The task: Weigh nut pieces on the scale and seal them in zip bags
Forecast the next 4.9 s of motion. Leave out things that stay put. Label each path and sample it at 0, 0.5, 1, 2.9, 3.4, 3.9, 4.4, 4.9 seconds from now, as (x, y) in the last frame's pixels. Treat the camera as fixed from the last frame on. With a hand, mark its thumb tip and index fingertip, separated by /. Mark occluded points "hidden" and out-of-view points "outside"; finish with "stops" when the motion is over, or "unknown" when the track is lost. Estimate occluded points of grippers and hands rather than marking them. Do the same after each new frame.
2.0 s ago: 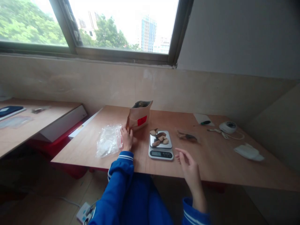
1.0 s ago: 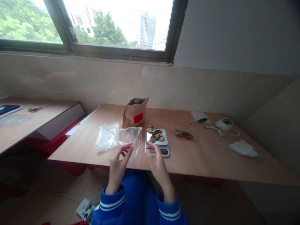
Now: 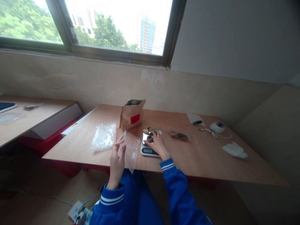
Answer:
clear zip bag with red seal: (131, 150) (134, 151) (138, 150) (135, 151) (141, 160) (161, 160) (155, 154) (159, 161)
bunch of brown nut pieces: (151, 134) (151, 134) (152, 129) (137, 150) (141, 154) (159, 160) (152, 153) (156, 161)
left hand: (124, 145)/(124, 141) (125, 145)/(125, 142) (131, 146)/(130, 143) (121, 144)/(126, 136) unknown
right hand: (145, 140)/(152, 131) (147, 142)/(150, 133) (147, 134)/(152, 124) (143, 131)/(139, 122) (150, 142)/(145, 137) (169, 147)/(164, 148) (172, 147)/(169, 149) (164, 152)/(163, 154)

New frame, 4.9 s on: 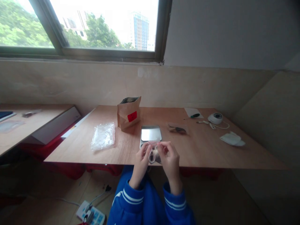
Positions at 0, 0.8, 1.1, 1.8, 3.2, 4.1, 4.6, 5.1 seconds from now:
left hand: (150, 146)/(153, 144) (135, 143)/(136, 142) (136, 143)/(135, 144) (140, 143)/(141, 144) (143, 150)/(144, 148) (140, 149)/(139, 149) (143, 149)/(142, 147) (143, 149)/(141, 148)
right hand: (160, 146)/(159, 148) (173, 146)/(168, 146) (173, 146)/(170, 145) (177, 143)/(174, 143) (167, 144)/(166, 138) (165, 147)/(163, 148) (161, 148)/(160, 143) (162, 148)/(161, 149)

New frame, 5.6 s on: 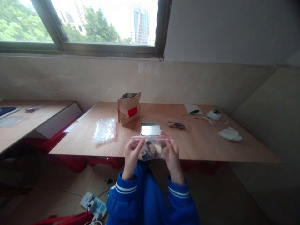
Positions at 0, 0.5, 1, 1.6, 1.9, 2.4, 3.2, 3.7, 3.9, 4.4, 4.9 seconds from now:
clear zip bag with red seal: (152, 148) (151, 149) (151, 150) (151, 149) (151, 150) (151, 152) (151, 151) (152, 151) (152, 151) (153, 150) (175, 125)
bunch of brown nut pieces: (152, 150) (151, 151) (151, 151) (151, 151) (152, 152) (152, 155) (151, 153) (153, 153) (152, 152) (156, 151) (176, 126)
left hand: (144, 140)/(145, 139) (143, 141)/(143, 141) (146, 141)/(147, 141) (148, 142)/(149, 141) (148, 142)/(148, 141) (150, 144)/(151, 143) (150, 142)/(150, 143) (145, 141)/(150, 141) (143, 140)/(150, 141) (128, 137)/(142, 136) (113, 141)/(121, 142)
right hand: (165, 138)/(160, 132) (158, 143)/(156, 142) (157, 141)/(156, 141) (154, 142)/(157, 137) (156, 141)/(158, 138) (153, 144)/(150, 141) (152, 141)/(150, 142) (161, 140)/(152, 142) (163, 139)/(154, 147) (178, 135)/(160, 139) (195, 123)/(196, 122)

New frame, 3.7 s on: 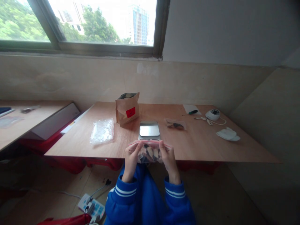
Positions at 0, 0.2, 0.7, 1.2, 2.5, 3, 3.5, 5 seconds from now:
brown paper pouch with red label: (127, 109) (127, 109) (127, 109) (127, 109) (131, 115) (133, 117) (132, 118) (133, 115)
clear zip bag with red seal: (150, 152) (150, 152) (151, 150) (173, 125) stops
bunch of brown nut pieces: (150, 154) (150, 153) (154, 152) (174, 126) stops
left hand: (142, 141)/(148, 142) (140, 141)/(148, 142) (125, 138)/(140, 137) (110, 142)/(119, 143) (123, 124)/(121, 118) (121, 126)/(122, 118) (121, 126)/(123, 117) (124, 123)/(122, 117)
right hand: (159, 141)/(150, 143) (161, 140)/(152, 147) (175, 136)/(158, 140) (193, 123)/(194, 122) (137, 115)/(134, 116) unknown

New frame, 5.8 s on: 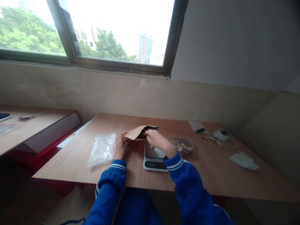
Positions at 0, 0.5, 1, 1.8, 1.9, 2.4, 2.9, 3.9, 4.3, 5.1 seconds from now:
brown paper pouch with red label: (138, 133) (141, 136) (142, 137) (140, 134) (140, 131) (133, 124) (133, 124) (135, 126) (137, 133) (142, 137)
bunch of brown nut pieces: hidden hidden hidden (153, 142) (156, 140) (158, 144) (156, 145) (158, 147) stops

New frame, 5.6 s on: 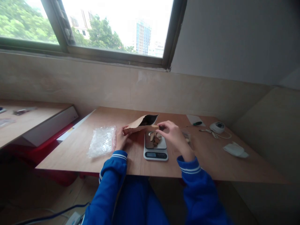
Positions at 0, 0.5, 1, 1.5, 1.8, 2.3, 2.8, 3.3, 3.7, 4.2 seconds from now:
brown paper pouch with red label: (140, 124) (135, 118) (136, 118) (138, 120) (138, 120) (137, 117) stops
clear zip bag with red seal: hidden hidden hidden hidden hidden (102, 141) (106, 139) (141, 145) (149, 149) (140, 140)
left hand: (131, 132)/(128, 127) (130, 131)/(126, 129) (130, 131)/(127, 129) (130, 132)/(127, 129) (131, 132)/(127, 128) (117, 134)/(115, 129) (113, 144)/(111, 141) (143, 158)/(142, 149) (144, 157)/(144, 153) (138, 142)/(138, 145)
right hand: (158, 129)/(157, 126) (165, 145)/(162, 140) (170, 136)/(165, 134) (171, 145)/(166, 141) (167, 131)/(162, 126) (180, 156)/(176, 152) (175, 155)/(169, 152) (152, 150)/(143, 153) (150, 152)/(148, 154) (154, 143)/(156, 132)

